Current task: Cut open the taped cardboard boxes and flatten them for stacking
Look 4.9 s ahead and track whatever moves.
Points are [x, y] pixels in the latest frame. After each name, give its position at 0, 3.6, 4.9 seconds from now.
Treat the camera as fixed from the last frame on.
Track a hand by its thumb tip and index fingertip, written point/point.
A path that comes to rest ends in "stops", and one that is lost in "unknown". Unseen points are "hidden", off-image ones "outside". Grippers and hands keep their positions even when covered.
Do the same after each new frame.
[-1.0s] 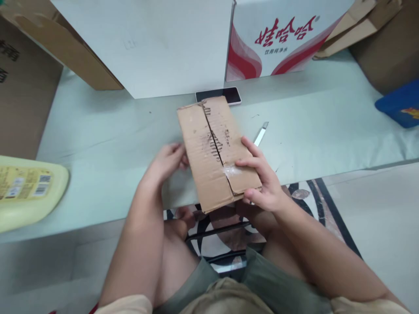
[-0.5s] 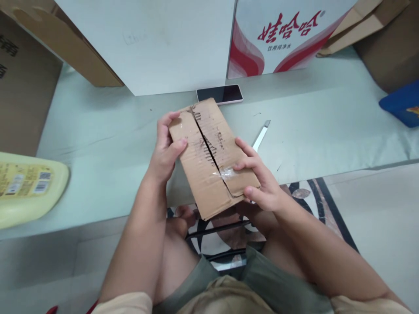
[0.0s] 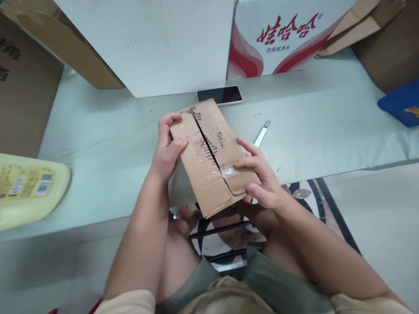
small brown cardboard box: [213, 158] [219, 138] [198, 140]
right hand: [247, 186]/[233, 166] [238, 175]/[243, 159] [274, 145]/[261, 145]

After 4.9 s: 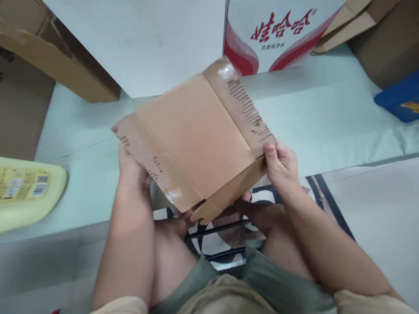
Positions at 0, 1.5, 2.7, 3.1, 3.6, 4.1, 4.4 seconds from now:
small brown cardboard box: [195, 140] [341, 13] [341, 13] [341, 13] hidden hidden hidden
small brown cardboard box: [65, 57] [65, 57] [34, 68] [85, 180] [184, 138] [215, 144] [208, 149]

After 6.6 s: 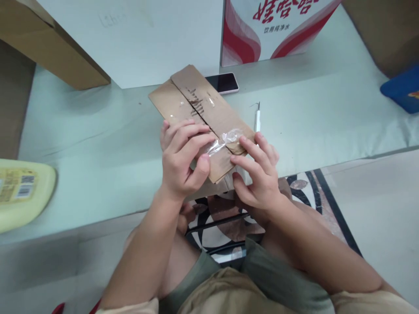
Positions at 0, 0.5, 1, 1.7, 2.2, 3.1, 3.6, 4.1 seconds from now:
white utility knife: [257, 121] [257, 121] [257, 121] [262, 125] [317, 163] [251, 192] [271, 202] [362, 129]
left hand: [210, 155]/[216, 143] [205, 163]/[221, 147] [210, 175]/[222, 153] [207, 172]/[226, 153] [207, 172]/[224, 152] stops
right hand: [235, 174]/[224, 160] [237, 169]/[229, 150] [267, 147]/[263, 129] [253, 144]/[252, 138] [277, 160]/[273, 148] [256, 191]/[246, 198] [258, 188]/[248, 192] [299, 176]/[284, 165]

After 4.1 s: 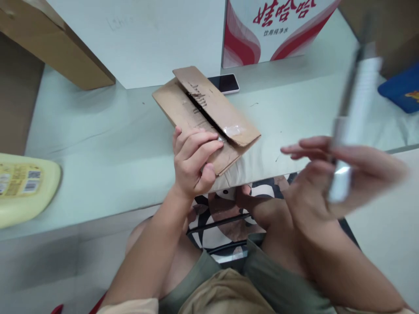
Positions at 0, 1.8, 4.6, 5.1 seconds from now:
small brown cardboard box: [206, 118] [171, 127] [216, 190] [177, 145]
white utility knife: [352, 113] [259, 138] stops
left hand: [210, 166]/[223, 147] [134, 163]/[144, 146] [170, 151]/[166, 151] [106, 132]/[135, 141]
right hand: [298, 168]/[284, 158] [201, 164]/[208, 125] unknown

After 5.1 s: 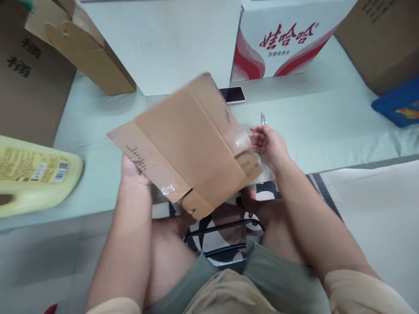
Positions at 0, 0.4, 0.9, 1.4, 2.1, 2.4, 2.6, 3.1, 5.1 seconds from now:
small brown cardboard box: [187, 147] [186, 128] outside [330, 50] stops
small brown cardboard box: [86, 49] [86, 49] [86, 49] [86, 49] [86, 49] [86, 49] [80, 45] [114, 150] [212, 119]
left hand: [136, 130]/[155, 140] [104, 135]/[120, 120] [119, 134]/[133, 131] [122, 131]/[135, 140] [81, 132]/[102, 161] [78, 136]/[81, 154] [66, 137]/[71, 150] [41, 160]/[50, 157] [187, 140]/[191, 165]
right hand: [262, 118]/[253, 131] [242, 148]/[240, 146] [397, 147]/[407, 157] [332, 98]/[331, 97] [172, 122]/[167, 118] [114, 81]/[103, 65] [105, 67]/[91, 60] [163, 145]/[172, 157] [228, 160]/[227, 133]

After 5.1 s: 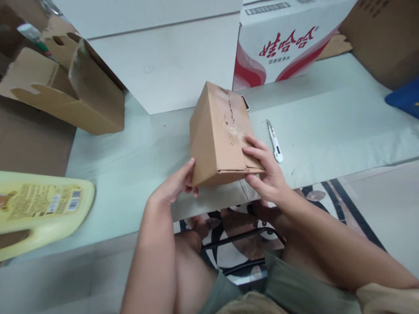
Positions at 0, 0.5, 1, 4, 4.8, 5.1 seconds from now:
small brown cardboard box: [221, 135] [204, 160] [202, 161] [208, 160] stops
white utility knife: [274, 142] [274, 142] [274, 142] [263, 193] [245, 199] [235, 194]
left hand: [197, 158]/[203, 182] [185, 158]/[176, 141] [186, 157]/[178, 146] [183, 156]/[182, 143] stops
right hand: [243, 178]/[240, 150] [234, 198]/[227, 186] [241, 187]/[229, 183] [250, 200]/[252, 209] [241, 214]/[249, 233] [235, 212]/[239, 227]

